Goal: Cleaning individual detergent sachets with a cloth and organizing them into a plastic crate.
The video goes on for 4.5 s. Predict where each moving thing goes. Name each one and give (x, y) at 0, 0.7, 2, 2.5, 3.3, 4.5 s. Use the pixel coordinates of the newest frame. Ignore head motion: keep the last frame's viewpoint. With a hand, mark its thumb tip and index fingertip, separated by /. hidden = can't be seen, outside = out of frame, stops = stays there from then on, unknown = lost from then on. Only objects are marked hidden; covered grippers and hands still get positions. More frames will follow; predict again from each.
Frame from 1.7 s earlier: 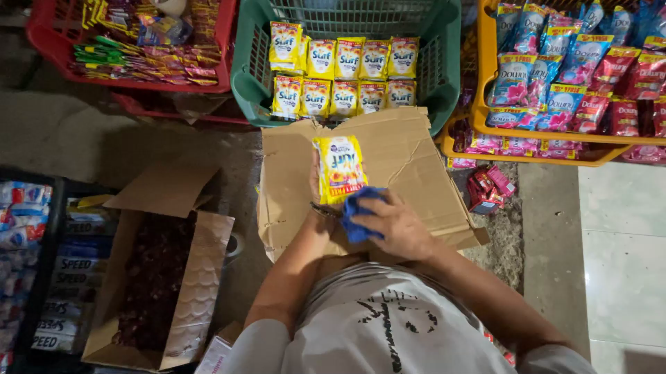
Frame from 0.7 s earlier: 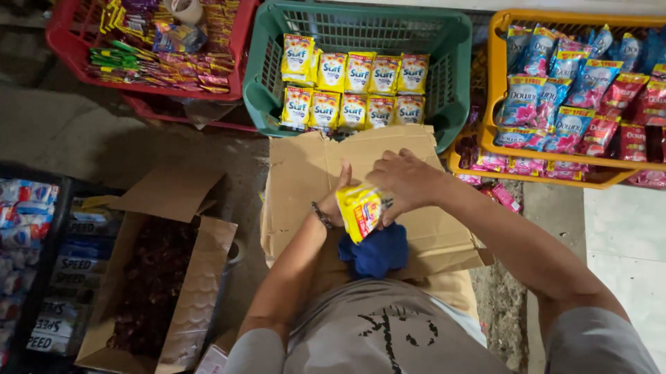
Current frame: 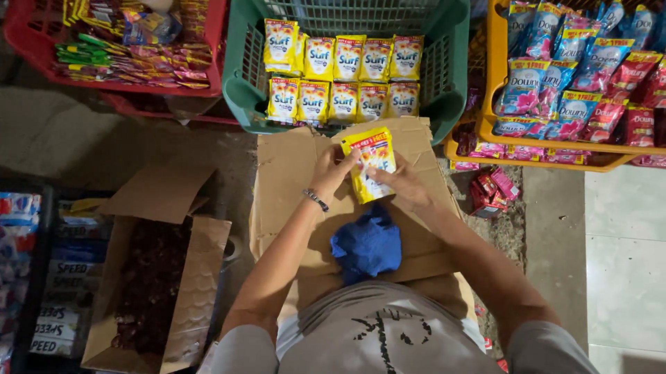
yellow Surf sachet bundle: (370, 164) (366, 157) (369, 140) (360, 146) (361, 124) (334, 63)
left hand: (358, 152)/(349, 153) (336, 133)/(344, 146) (350, 146)/(343, 145) (343, 138)/(338, 145) (360, 141)/(341, 132) (310, 85)/(307, 63)
right hand: (365, 171)/(375, 158) (375, 160)/(372, 148) (374, 146)/(376, 133) (363, 156)/(369, 136) (368, 125)/(371, 128) (336, 78)/(347, 73)

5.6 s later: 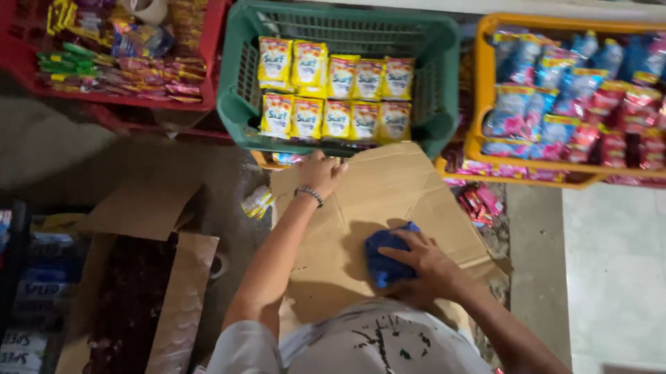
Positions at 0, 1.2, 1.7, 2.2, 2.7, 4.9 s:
blue cloth: (390, 256) (330, 190) (407, 154) (394, 190) (379, 220) hidden
left hand: (346, 167)/(334, 171) (324, 173)/(320, 174) (330, 175)/(322, 182) (311, 182)/(292, 160) (311, 185)/(294, 173) (306, 195)/(301, 190)
right hand: (393, 292)/(381, 252) (347, 207)/(330, 183) (415, 168)/(414, 151) (389, 211)/(390, 191) (373, 244)/(367, 222) unknown

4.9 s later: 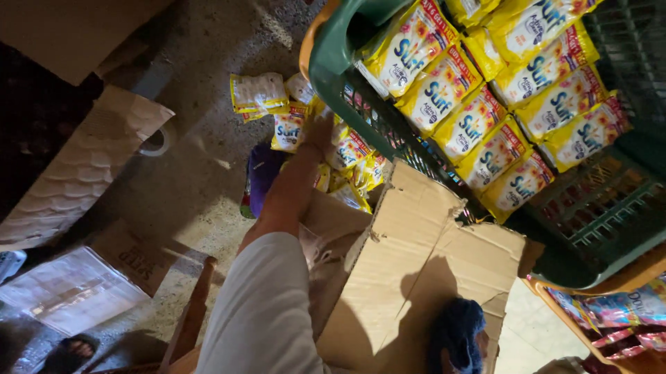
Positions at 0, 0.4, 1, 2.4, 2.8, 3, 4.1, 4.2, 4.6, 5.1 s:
blue cloth: hidden (471, 333) outside outside outside outside outside outside outside outside
yellow Surf sachet bundle: hidden (291, 113) outside (531, 353) (527, 341) outside (532, 332) (538, 343) (525, 369) (561, 368)
left hand: (334, 121)/(332, 110) (271, 120)/(259, 90) outside (549, 327)/(561, 321) (544, 326)/(539, 301) outside/(588, 358) (523, 331)/(535, 329) (523, 339)/(534, 337) (529, 359)/(536, 363) outside/(562, 355)

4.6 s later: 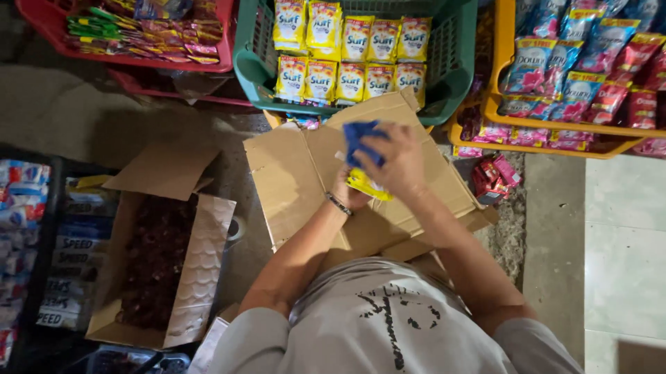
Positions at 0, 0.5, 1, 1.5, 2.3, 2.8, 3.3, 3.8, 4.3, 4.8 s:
blue cloth: (364, 143) (360, 181) (408, 195) (440, 154) (389, 138) (378, 198) (393, 168) (431, 128) (426, 139) (410, 140)
yellow Surf sachet bundle: (367, 171) (364, 151) (384, 168) (374, 167) (386, 175) (390, 169) (383, 176) (390, 174) (389, 168) (381, 163)
left hand: (360, 163)/(368, 164) (349, 157)/(364, 147) (366, 162)/(375, 155) (363, 154)/(376, 157) (367, 147)/(383, 156) (371, 144)/(397, 159) (393, 181)/(382, 153) (398, 187)/(383, 150) (403, 185)/(389, 156) (395, 167)/(378, 145)
right hand: (355, 156)/(360, 143) (353, 198)/(357, 185) (427, 161)/(401, 162) (434, 150)/(435, 141) (385, 145)/(384, 124) (371, 219)/(371, 209) (390, 189)/(388, 173) (422, 129)/(428, 120) (420, 138)/(429, 131) (404, 142)/(409, 139)

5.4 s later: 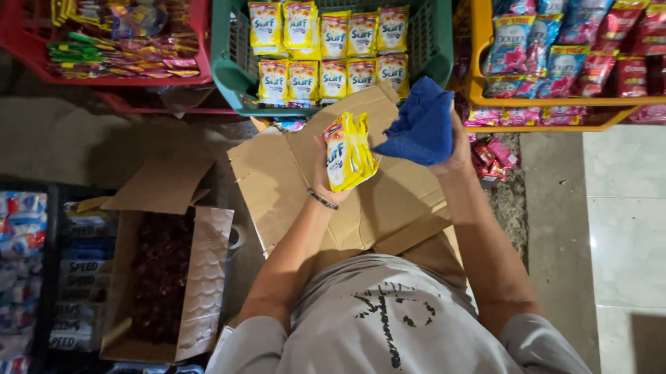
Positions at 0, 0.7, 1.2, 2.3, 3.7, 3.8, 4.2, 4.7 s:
blue cloth: (420, 127) (351, 152) (360, 144) (355, 145) (353, 137) (364, 127) (351, 145) (373, 124)
yellow Surf sachet bundle: (349, 152) (358, 175) (367, 170) (362, 170) (354, 170) (356, 169) (350, 168) (351, 159)
left hand: (313, 135)/(349, 131) (335, 140)/(369, 146) (359, 145)/(369, 146) (332, 143)/(363, 145) (327, 138)/(363, 143) (327, 138)/(364, 143) (329, 135)/(365, 143) (326, 138)/(362, 149)
right hand: (438, 99)/(428, 99) (361, 169)/(356, 145) (356, 161)/(357, 144) (353, 161)/(353, 141) (349, 156)/(350, 142) (359, 144)/(360, 129) (348, 164)/(347, 149) (367, 138)/(370, 123)

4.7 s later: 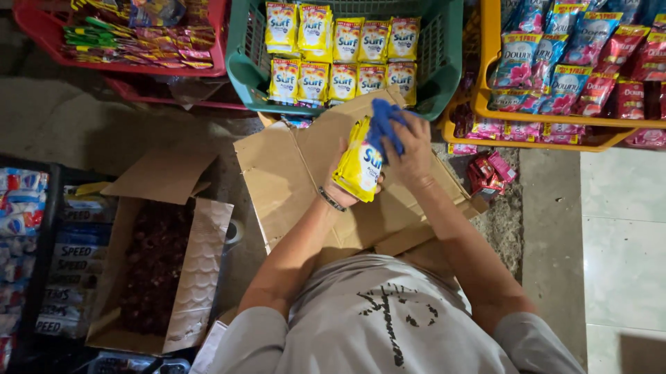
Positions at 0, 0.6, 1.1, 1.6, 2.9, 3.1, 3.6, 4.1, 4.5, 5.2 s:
blue cloth: (386, 127) (409, 146) (409, 153) (413, 144) (358, 147) (385, 112) (403, 144) (407, 151) (360, 139) (380, 120)
yellow Surf sachet bundle: (361, 160) (381, 154) (373, 161) (368, 163) (363, 175) (367, 165) (374, 159) (366, 157) (366, 174) (372, 166)
left hand: (337, 138)/(373, 151) (366, 150)/(356, 124) (367, 158)/(370, 153) (343, 134)/(375, 142) (350, 138)/(374, 145) (349, 138)/(374, 145) (365, 152)/(370, 146) (350, 141)/(371, 140) (349, 145)/(376, 152) (371, 176)/(374, 154)
right hand: (380, 140)/(384, 126) (404, 138)/(403, 133) (410, 148)/(403, 139) (410, 140)/(412, 128) (358, 167)/(357, 150) (379, 127)/(383, 114) (395, 140)/(398, 134) (395, 145)/(401, 134) (358, 152)/(358, 138) (376, 129)/(380, 116)

